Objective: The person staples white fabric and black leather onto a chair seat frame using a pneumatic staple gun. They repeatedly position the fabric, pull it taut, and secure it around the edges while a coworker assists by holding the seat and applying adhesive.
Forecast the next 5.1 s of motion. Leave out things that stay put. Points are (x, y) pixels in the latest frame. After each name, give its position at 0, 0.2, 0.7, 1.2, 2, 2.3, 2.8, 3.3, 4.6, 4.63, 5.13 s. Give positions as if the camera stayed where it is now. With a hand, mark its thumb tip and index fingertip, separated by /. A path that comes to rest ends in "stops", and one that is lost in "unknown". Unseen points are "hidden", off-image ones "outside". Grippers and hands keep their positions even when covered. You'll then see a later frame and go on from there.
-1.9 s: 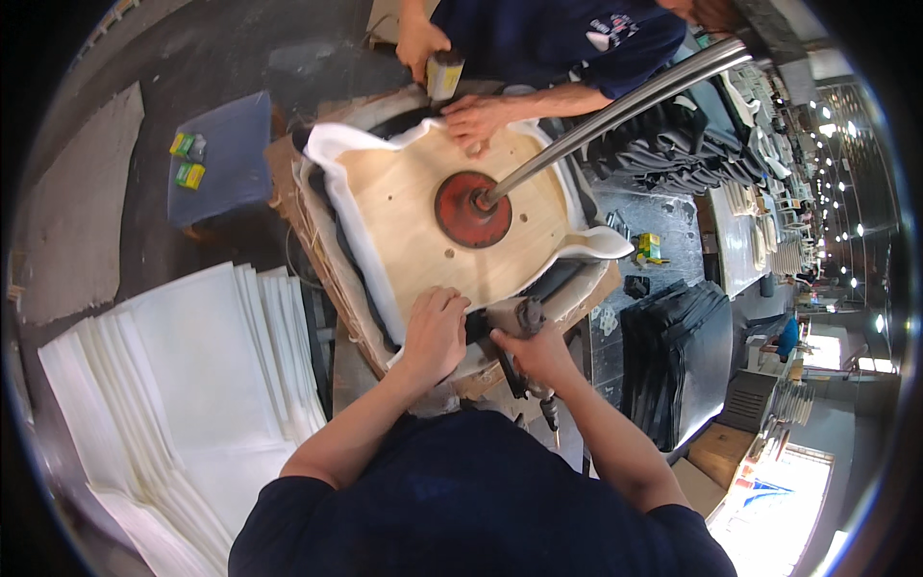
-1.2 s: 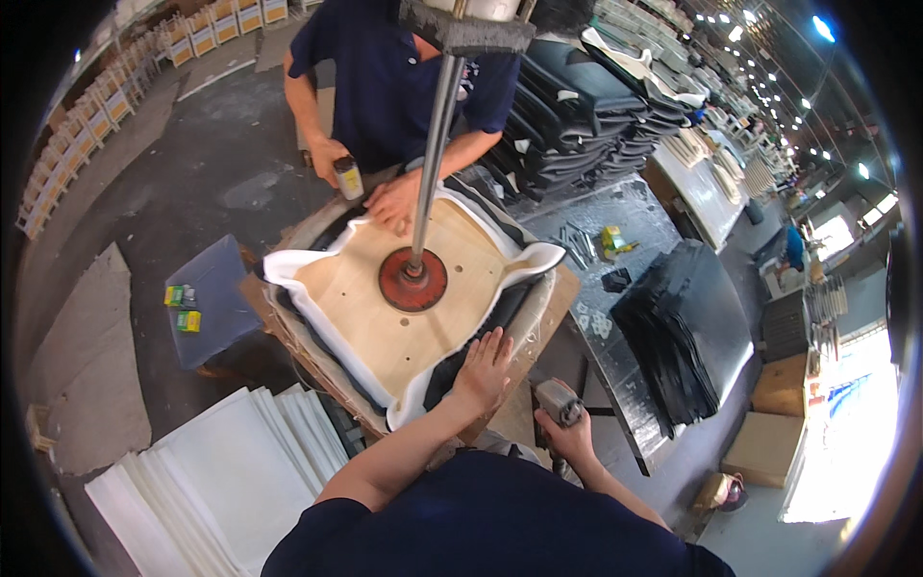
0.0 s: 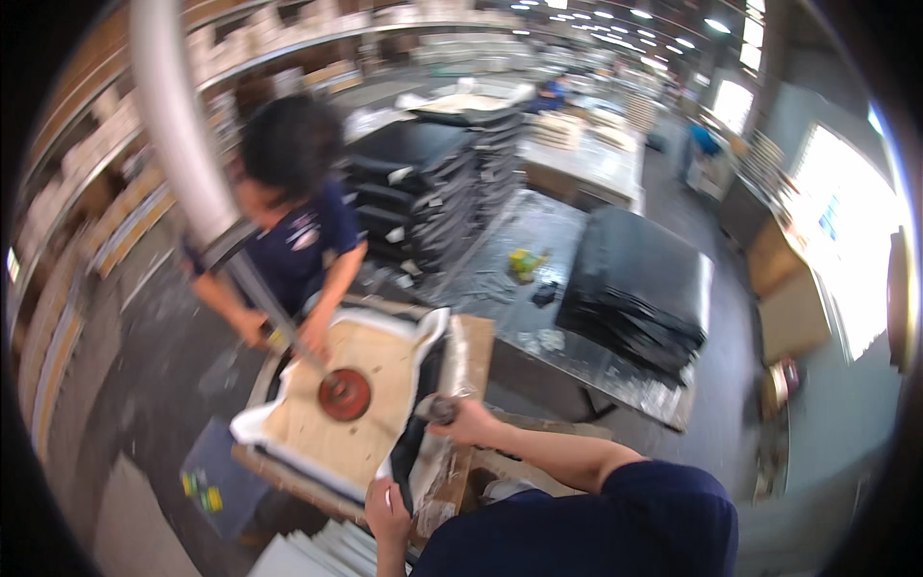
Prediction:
gray pneumatic staple gun: (438, 411) (433, 412) (424, 414) (419, 419) (439, 415) (444, 410) (498, 391) (524, 405) (469, 383) (468, 382) (463, 378)
plywood chair seat with white padding and black leather: (346, 404) (353, 398) (355, 394) (352, 397) (348, 409) (354, 414) (356, 416) (364, 406) (373, 407) stops
padded swivel seat mold on cardboard-covered base: (454, 389) (456, 386) (456, 381) (459, 380) (454, 380) (446, 471) (352, 500) (293, 472) (301, 478) stops
left hand: (393, 486)/(392, 482) (409, 480)/(402, 473) (410, 480)/(403, 472) (409, 479)/(404, 473) (410, 486)/(403, 476) (361, 497)/(351, 485) (423, 497)/(407, 477) (420, 471)/(411, 462) (449, 407)/(448, 410) stops
right hand: (425, 433)/(431, 404) (423, 432)/(426, 394) (422, 435)/(420, 402) (421, 439)/(417, 409) (432, 435)/(426, 404) (436, 428)/(432, 403) (481, 406)/(481, 397) (511, 424)/(510, 413) (461, 395)/(466, 395) (458, 394)/(465, 395) (453, 395)/(468, 392)

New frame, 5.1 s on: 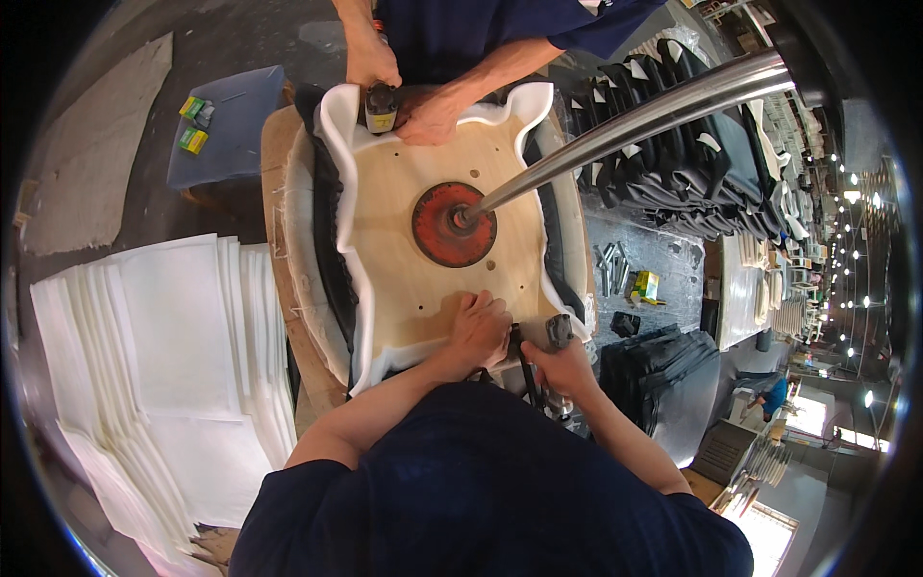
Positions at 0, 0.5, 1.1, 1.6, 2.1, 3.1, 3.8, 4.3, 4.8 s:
gray pneumatic staple gun: (545, 343) (547, 338) (552, 342) (476, 367) (477, 360) (530, 352) (527, 352) stops
left hand: (507, 332)/(501, 332) (426, 363)/(419, 350) (437, 348)/(429, 348) (439, 345)/(430, 348) (439, 346)/(433, 345) (495, 337)/(489, 333) (489, 338)/(483, 333) (487, 338)/(478, 330) (483, 336)/(477, 327)
right hand: (521, 344)/(531, 354) (517, 344)/(526, 345) (523, 344)/(534, 349) (456, 367)/(458, 367) (445, 361)/(459, 366) (509, 353)/(515, 358) (507, 355)/(514, 359) (503, 350)/(513, 355) (497, 345)/(507, 343)

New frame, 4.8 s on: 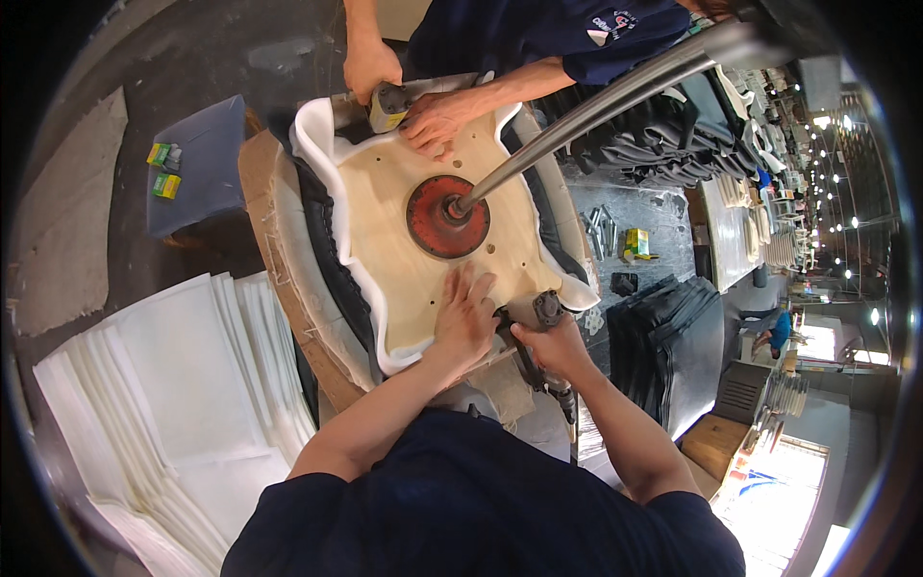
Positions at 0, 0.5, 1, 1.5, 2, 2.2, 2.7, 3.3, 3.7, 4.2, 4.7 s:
gray pneumatic staple gun: (537, 322) (533, 323) (527, 325) (528, 325) (520, 324) (522, 329) (516, 327) (516, 331) (512, 331) stops
left hand: (495, 320)/(488, 312) (493, 319)/(487, 312) (486, 320)/(478, 316) (479, 323)/(474, 309) (477, 320)/(473, 310) (477, 315)/(473, 307) (474, 318)/(470, 312) (478, 330)/(454, 276) (474, 329)/(455, 278) stops
right hand: (511, 325)/(520, 322) (505, 329)/(516, 333) (508, 337)/(520, 342) (509, 332)/(518, 334) (502, 334)/(511, 335) (501, 338)/(510, 339) (494, 336)/(507, 336) (496, 340)/(507, 345) (491, 341)/(502, 348) stops

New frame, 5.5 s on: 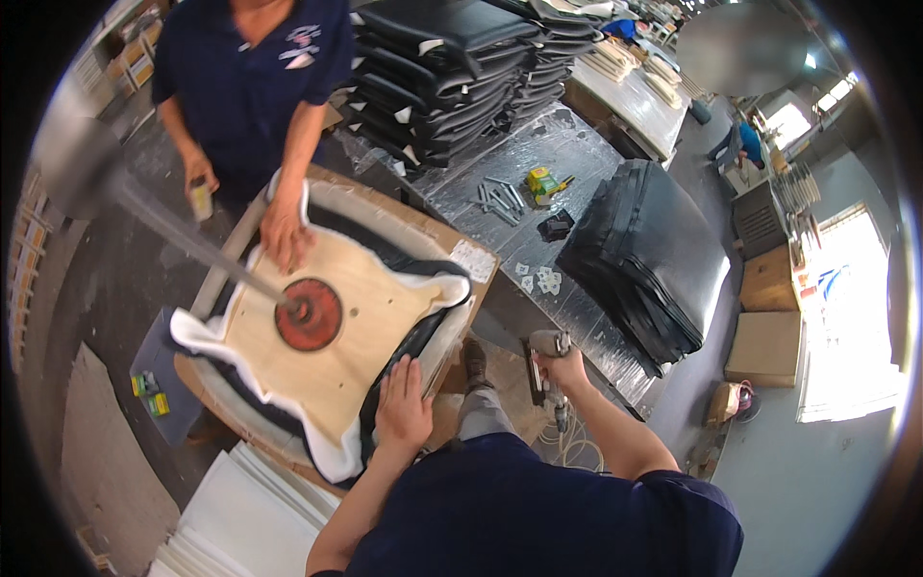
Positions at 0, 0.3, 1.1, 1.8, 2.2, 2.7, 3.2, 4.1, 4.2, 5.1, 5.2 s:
gray pneumatic staple gun: (545, 355) (548, 293) (531, 267) stops
plywood chair seat with white padding and black leather: (317, 329) (414, 239) (363, 245) (331, 293) (600, 174) stops
padded swivel seat mold on cardboard-covered base: (425, 260) (425, 262) (391, 241) (392, 228) stops
black leather sheet: (666, 252) (666, 252) (666, 252) (666, 252) (666, 252) (666, 252) (666, 252) (666, 252) (666, 252) (685, 257) (687, 256)
left hand: (428, 399)/(413, 360) (414, 406)/(398, 370) (418, 415)/(405, 386) (412, 389)/(386, 370) (412, 386)/(385, 369) (418, 394)/(407, 372) (413, 400)/(406, 379) (432, 360)/(422, 335) (441, 352)/(434, 332) (504, 290)/(502, 271) (530, 281)/(528, 266)
right hand: (530, 355)/(536, 350) (535, 295)/(540, 292) (526, 247)/(532, 242) (452, 246)/(456, 251) (450, 244)/(454, 251) (484, 245)/(487, 234) (529, 368)/(539, 365) (609, 335)/(607, 338) (614, 323)/(612, 325) (658, 302)/(653, 307) (662, 305)/(657, 310)

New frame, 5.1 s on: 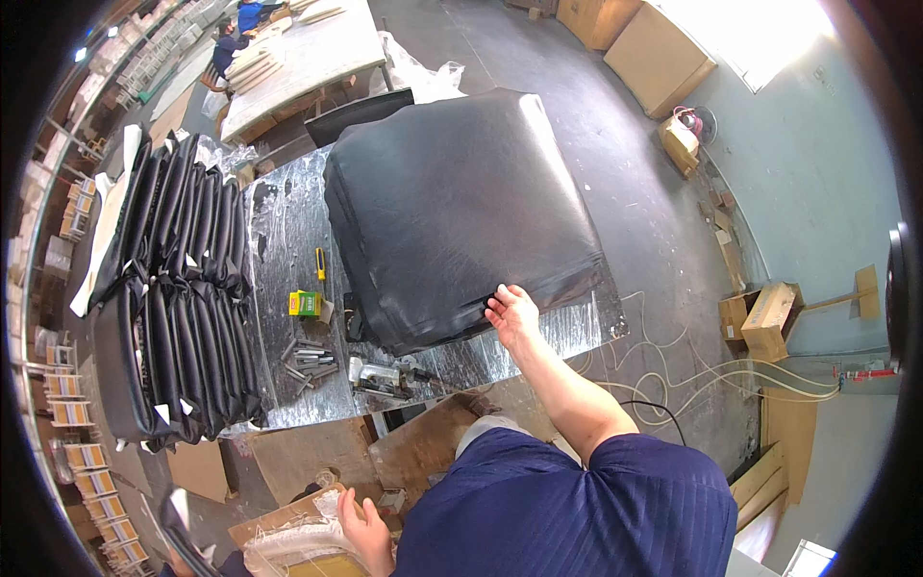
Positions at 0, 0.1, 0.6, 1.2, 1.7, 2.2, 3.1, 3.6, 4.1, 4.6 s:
black leather sheet: (464, 213) (464, 212) (467, 210) (460, 201) (465, 233) (468, 237) (469, 234) (457, 248) (449, 250) (449, 271)
left hand: (366, 505)/(351, 492) (368, 488)/(355, 474) (413, 417)/(409, 399) (415, 285)/(438, 279) (415, 368)/(418, 353) (372, 317)/(372, 318) (373, 309)/(384, 303) (367, 343)/(376, 340) (354, 343)/(355, 342) (346, 339)/(352, 337)
right hand: (500, 282)/(504, 283) (508, 279)/(511, 280) (539, 270)/(535, 274) (546, 262)/(550, 268) (543, 323)/(546, 328) (541, 332)/(550, 338) (539, 337)/(542, 345) (510, 367)/(517, 372) (496, 372)/(495, 379) (516, 369)/(499, 376)

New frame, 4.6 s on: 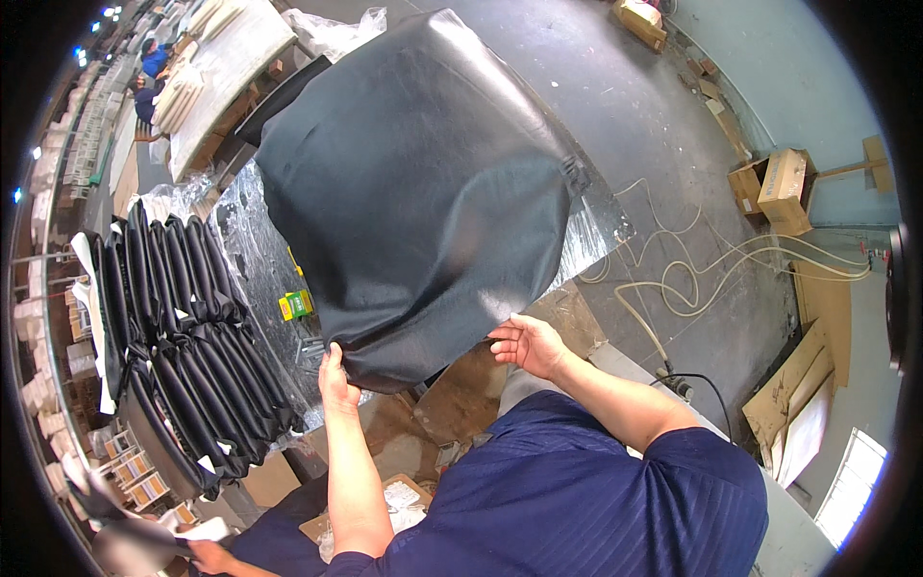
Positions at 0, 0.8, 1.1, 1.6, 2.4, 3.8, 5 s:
black leather sheet: (418, 224) (416, 229) (415, 224) (427, 211) (418, 207) (396, 197) (368, 198)
right hand: (512, 313)/(494, 325) (493, 333)/(494, 330) (494, 322)/(493, 322) (498, 312)/(491, 322) (488, 319)/(482, 330) (519, 115)/(520, 116) (434, 288)/(438, 280)

